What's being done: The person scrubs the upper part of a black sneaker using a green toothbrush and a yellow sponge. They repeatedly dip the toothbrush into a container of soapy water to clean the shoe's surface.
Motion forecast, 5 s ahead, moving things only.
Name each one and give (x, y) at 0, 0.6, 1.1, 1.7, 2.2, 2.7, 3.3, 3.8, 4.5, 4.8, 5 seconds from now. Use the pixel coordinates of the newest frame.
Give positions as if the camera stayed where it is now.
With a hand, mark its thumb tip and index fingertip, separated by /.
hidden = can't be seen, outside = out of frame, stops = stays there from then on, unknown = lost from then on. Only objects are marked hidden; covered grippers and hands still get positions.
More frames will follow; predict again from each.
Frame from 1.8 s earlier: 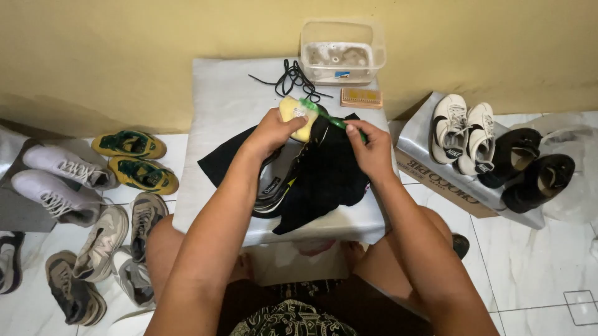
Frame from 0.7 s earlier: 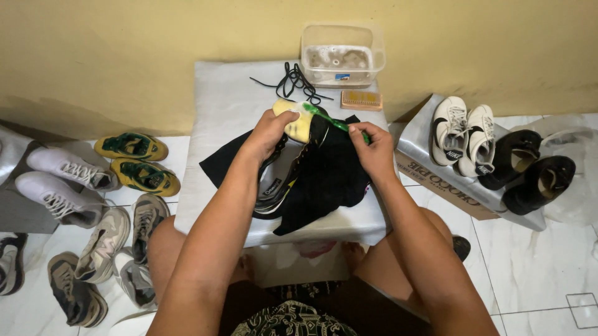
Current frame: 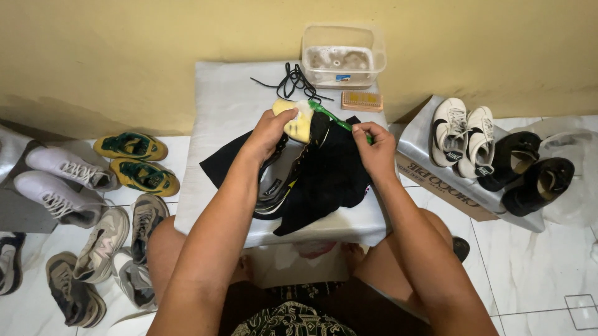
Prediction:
green toothbrush: (339, 121) (334, 127) (333, 125) (333, 126) (335, 125) (335, 124) (335, 121) (335, 121) (331, 124) (330, 125) (345, 103)
left hand: (300, 108)/(298, 116) (300, 106)/(298, 117) (300, 106)/(297, 116) (300, 107)/(297, 117) (301, 107)/(297, 118) (302, 107)/(298, 116) (306, 114)/(303, 119) (309, 122)/(302, 123) stops
right hand: (355, 127)/(352, 128) (349, 130)/(346, 131) (349, 128)/(347, 130) (349, 129)/(347, 131) (351, 129)/(349, 131) (350, 129)/(349, 129) (352, 127)/(347, 125) (350, 128)/(343, 123) (345, 129)/(339, 124) (346, 130)/(340, 125) (364, 118)/(361, 102)

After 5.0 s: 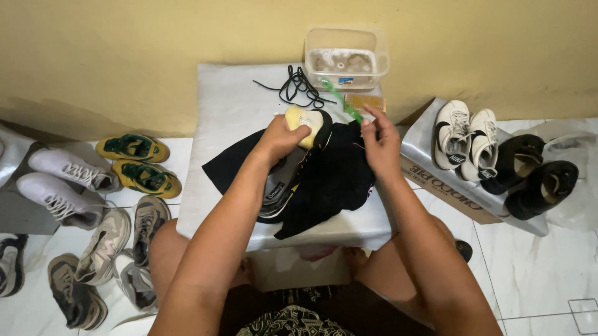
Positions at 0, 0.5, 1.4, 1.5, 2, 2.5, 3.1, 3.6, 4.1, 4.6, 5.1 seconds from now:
green toothbrush: (348, 106) (363, 69) (353, 116) (339, 121) (332, 129) (336, 129) (334, 130) (335, 126) (331, 125) (335, 123) (352, 129)
left hand: (312, 129)/(306, 129) (314, 126)/(307, 119) (311, 127)/(304, 125) (312, 125)/(305, 126) (316, 125)/(309, 128) (314, 126)/(309, 128) (315, 127)/(310, 130) (316, 132)/(312, 129) (316, 135)/(315, 123) (314, 127)/(314, 114) (292, 112)/(292, 116)
right hand: (367, 122)/(364, 106) (369, 66)/(374, 68) (371, 134)/(365, 120) (359, 137)/(352, 123) (351, 141)/(346, 131) (354, 138)/(347, 130) (351, 142)/(345, 132) (352, 138)/(346, 129) (351, 141)/(343, 130) (354, 136)/(347, 126) (368, 139)/(366, 132)

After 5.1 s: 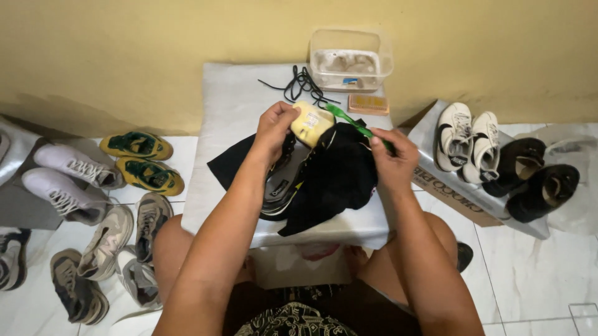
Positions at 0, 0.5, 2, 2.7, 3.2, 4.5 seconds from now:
green toothbrush: (357, 126) (339, 141) (342, 140) (350, 129) (342, 141) (348, 130)
left hand: (297, 109)/(297, 113) (298, 111)/(299, 101) (294, 110)/(279, 110) stops
right hand: (373, 136)/(371, 129) (355, 148)/(352, 141) (357, 146)/(355, 139) (364, 138)/(362, 132) (358, 147)/(354, 141) (361, 138)/(358, 131)

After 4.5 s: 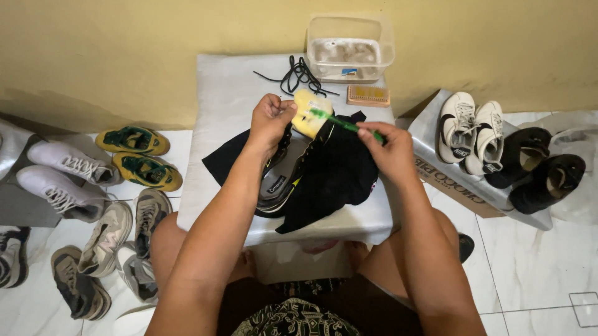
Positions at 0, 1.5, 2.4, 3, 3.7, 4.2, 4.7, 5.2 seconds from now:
green toothbrush: (347, 124) (338, 137) (343, 129) (342, 130) (340, 133) (352, 118) (346, 130) (344, 132)
left hand: (292, 106)/(278, 106) (301, 119)/(290, 98) (297, 113)/(282, 97) (297, 112)/(283, 98) stops
right hand: (360, 132)/(358, 126) (355, 142)/(350, 136) (357, 136)/(354, 130) (356, 137)/(353, 131) (355, 138)/(353, 133) (367, 129)/(364, 122) (359, 133)/(358, 126) (357, 139)/(355, 131)

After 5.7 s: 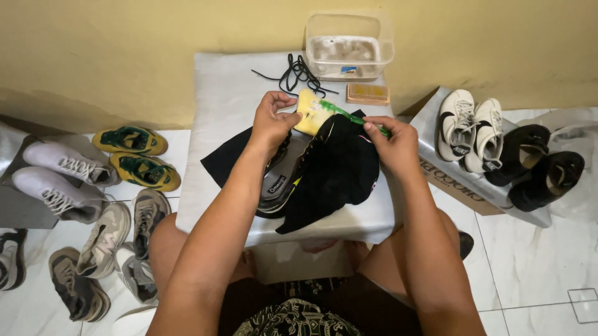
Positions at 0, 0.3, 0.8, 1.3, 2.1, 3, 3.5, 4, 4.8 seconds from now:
green toothbrush: (353, 119) (356, 116) (343, 124) (339, 122) (336, 123) (344, 118) (367, 43) (366, 44) (346, 119)
right hand: (367, 128)/(363, 121) (369, 126)/(365, 120) (357, 132)/(353, 125) (353, 126)/(350, 120) (350, 131)/(346, 122) (360, 127)/(356, 120) (383, 54)/(375, 46) (382, 50)/(379, 44) (364, 126)/(358, 120)

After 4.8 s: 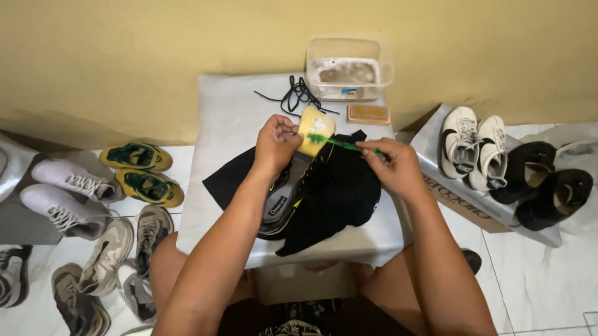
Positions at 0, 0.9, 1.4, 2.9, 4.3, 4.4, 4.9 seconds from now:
green toothbrush: (345, 145) (344, 151) (343, 152) (347, 139) (365, 145) (366, 142) (347, 142)
left hand: (301, 137)/(292, 126) (302, 136)/(291, 127) (301, 136)/(291, 128) (301, 141)/(309, 126) stops
right hand: (363, 152)/(357, 146) (361, 159)/(355, 151) (361, 157)/(354, 149) (365, 150)/(353, 139) (384, 155)/(374, 146) (387, 151)/(376, 140) (364, 154)/(353, 140)

